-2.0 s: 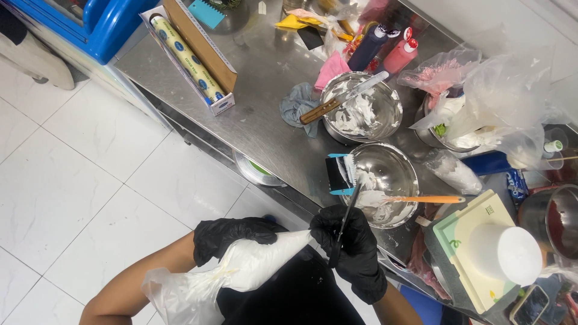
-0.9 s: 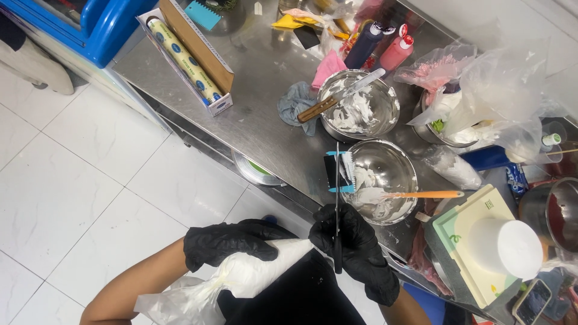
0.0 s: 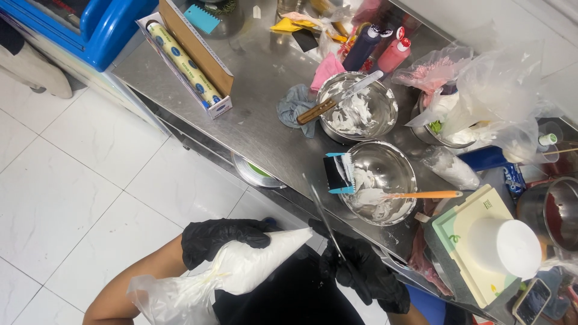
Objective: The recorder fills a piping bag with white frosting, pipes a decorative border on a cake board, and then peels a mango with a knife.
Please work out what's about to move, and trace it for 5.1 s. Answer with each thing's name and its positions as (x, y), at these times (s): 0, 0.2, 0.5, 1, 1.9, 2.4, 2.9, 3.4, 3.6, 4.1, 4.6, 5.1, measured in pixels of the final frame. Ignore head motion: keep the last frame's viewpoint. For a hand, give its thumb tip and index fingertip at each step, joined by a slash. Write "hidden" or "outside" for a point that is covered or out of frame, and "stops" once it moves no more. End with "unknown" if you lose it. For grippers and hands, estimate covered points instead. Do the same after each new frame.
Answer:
piping bag of white frosting: (244, 265) (244, 262) (246, 262) (246, 261) (240, 249) (276, 194) (345, 248) outside outside outside (505, 319) (500, 317)
black-handled scissors: (338, 246) (334, 252) (328, 247) (327, 243) (306, 197) (294, 161) (316, 158) stops
white cake on square cream board: (492, 246) (492, 246) (492, 246) (492, 246) (492, 246) (492, 246) (492, 246) (492, 246) (492, 246) (492, 246) (475, 246) (464, 246)
cake turntable with grey mat: (439, 253) (439, 253) (439, 253) (439, 253) (439, 253) (439, 253) (439, 253) (439, 253) (439, 253) (439, 253) (425, 273) (417, 279)
left hand: (257, 239)/(272, 238) (250, 245)/(262, 240) (252, 236)/(264, 237) (248, 231)/(263, 222) (245, 219)/(263, 219) (263, 185)/(272, 164) (376, 232)/(405, 232) outside outside outside (392, 275)/(398, 270) (379, 274)/(380, 281)
right hand: (338, 270)/(323, 230) (337, 282)/(323, 259) (336, 288)/(323, 262) (336, 282)/(326, 252) (304, 228)/(308, 209) (296, 190)/(298, 186) (355, 278)/(359, 276) outside outside outside outside outside

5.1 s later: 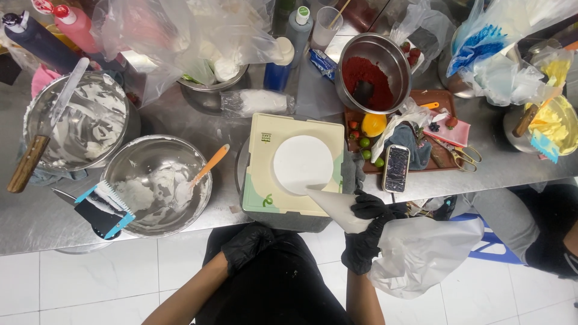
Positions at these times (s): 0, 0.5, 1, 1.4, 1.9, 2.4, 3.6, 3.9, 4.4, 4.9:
piping bag of white frosting: (349, 212) (345, 214) (341, 217) (340, 211) (337, 213) (337, 204) (335, 209) (335, 203) (336, 210) (339, 203)
cake turntable with grey mat: (289, 222) (287, 223) (286, 223) (281, 222) (274, 218) (264, 210) (250, 197) (247, 190) (245, 186) (242, 181)
left hand: (269, 235)/(273, 241) (264, 234)/(268, 241) (259, 233)/(265, 239) (257, 226)/(266, 220) (254, 226)/(260, 219) (251, 226)/(257, 215) (242, 223)/(247, 213) (240, 220)/(245, 208) (237, 216)/(242, 207) (243, 230)/(246, 227)
right hand: (385, 215)/(362, 212) (382, 219)/(359, 216) (377, 220)/(352, 219) (377, 209)/(351, 211) (375, 211)/(349, 213) (373, 203)/(349, 209) (369, 202)/(346, 210) (372, 199)/(347, 206) (371, 206)/(347, 211) (376, 201)/(351, 207)

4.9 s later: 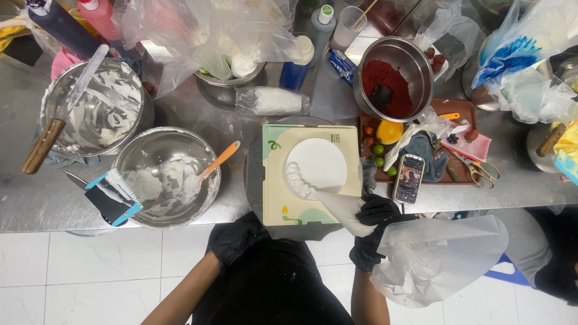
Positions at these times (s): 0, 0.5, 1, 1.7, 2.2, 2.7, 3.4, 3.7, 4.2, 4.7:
cake turntable with grey mat: (255, 182) (253, 177) (256, 167) (262, 154) (269, 143) (274, 135) (287, 129) (296, 126) (303, 123) (317, 124)
left hand: (252, 231)/(255, 228) (251, 229)/(254, 217) (261, 229)/(263, 217) (256, 228)/(268, 216) (260, 230)/(265, 216) (258, 225)/(259, 210) (251, 226)/(254, 219) (257, 227)/(260, 214) (250, 221)/(258, 207) (256, 221)/(261, 214)

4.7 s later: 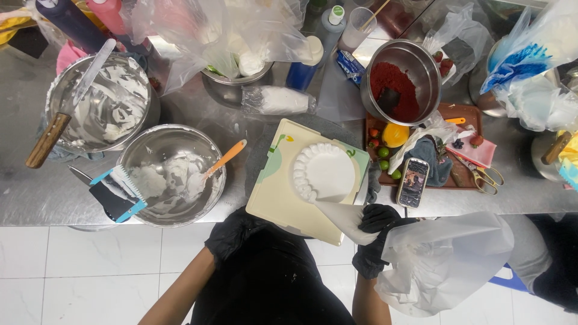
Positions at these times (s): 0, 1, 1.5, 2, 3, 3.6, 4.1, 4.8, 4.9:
cake turntable with grey mat: (321, 125) (339, 135) (346, 142) (355, 152) (363, 172) (363, 182) (360, 194) (357, 196) (355, 198)
right hand: (392, 222)/(372, 224) (390, 215)/(375, 219) (387, 219)/(374, 219) (386, 218)/(376, 219) (390, 219)/(381, 218) (399, 230)/(397, 226) (395, 228)/(399, 223) (393, 226)/(398, 217) (393, 226)/(399, 218)

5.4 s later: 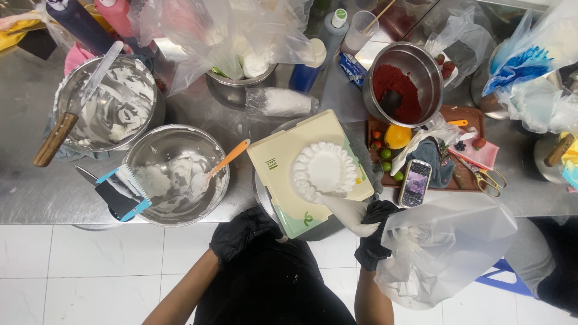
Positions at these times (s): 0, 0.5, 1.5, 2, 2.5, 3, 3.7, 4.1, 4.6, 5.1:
piping bag of white frosting: (356, 218) (357, 218) (366, 220) (366, 226) (365, 227) (374, 232) (450, 242) (469, 224) (447, 161) (257, 41)
white cake on square cream board: (320, 173) (323, 170) (327, 169) (326, 171) (325, 171) (330, 172) (325, 176) (327, 179) (325, 183) (332, 179)
cake turntable with grey mat: (325, 228) (326, 227) (331, 225) (331, 226) (333, 226) (338, 227) (298, 229) (268, 201) (265, 173) (269, 179)
left hand: (268, 229)/(271, 223) (276, 233)/(274, 225) (277, 232)/(273, 223) (272, 230)/(271, 222) (278, 232)/(276, 222) (282, 235)/(278, 224) (258, 210)/(264, 200) (259, 212)/(270, 204) (258, 211)/(262, 201) (250, 219)/(255, 199)
right hand: (395, 225)/(401, 218) (400, 228)/(406, 218) (409, 248)/(414, 235) (406, 242)/(411, 228) (402, 243)/(407, 230) (407, 229)/(413, 214) (496, 240)/(479, 223) (515, 234)/(494, 221) (478, 166)/(480, 145) (253, 44)/(263, 33)

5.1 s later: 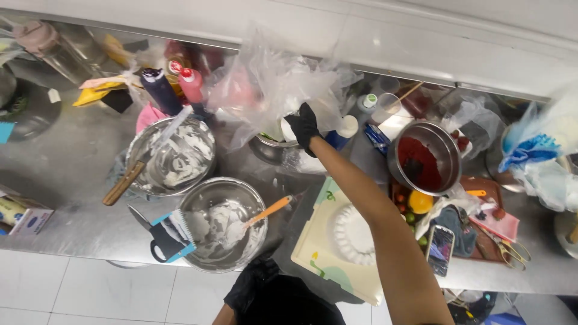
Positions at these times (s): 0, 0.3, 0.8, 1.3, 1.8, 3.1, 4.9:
piping bag of white frosting: (291, 113) (294, 108) (277, 113) stops
cake turntable with grey mat: (291, 248) (291, 248) (291, 248) (291, 248) (291, 248) (297, 259) (296, 252)
steel bowl with orange spatula and blue scraper: (221, 224) (221, 224) (221, 224) (221, 224) (221, 224) (221, 224) (102, 263)
small knife with yellow handle: hidden hidden hidden hidden (374, 267) (431, 186) hidden
left hand: (267, 269)/(273, 249) (261, 261)/(271, 253) (278, 282)/(285, 276) (286, 287)/(290, 290) (318, 304)/(321, 298) (282, 286)/(285, 269) (88, 311)/(98, 302)
right hand: (287, 115)/(296, 107) (270, 123)/(276, 117) (353, 192)/(338, 171) (367, 279)/(378, 268) (371, 272)/(368, 265) (389, 191)/(411, 193) unknown

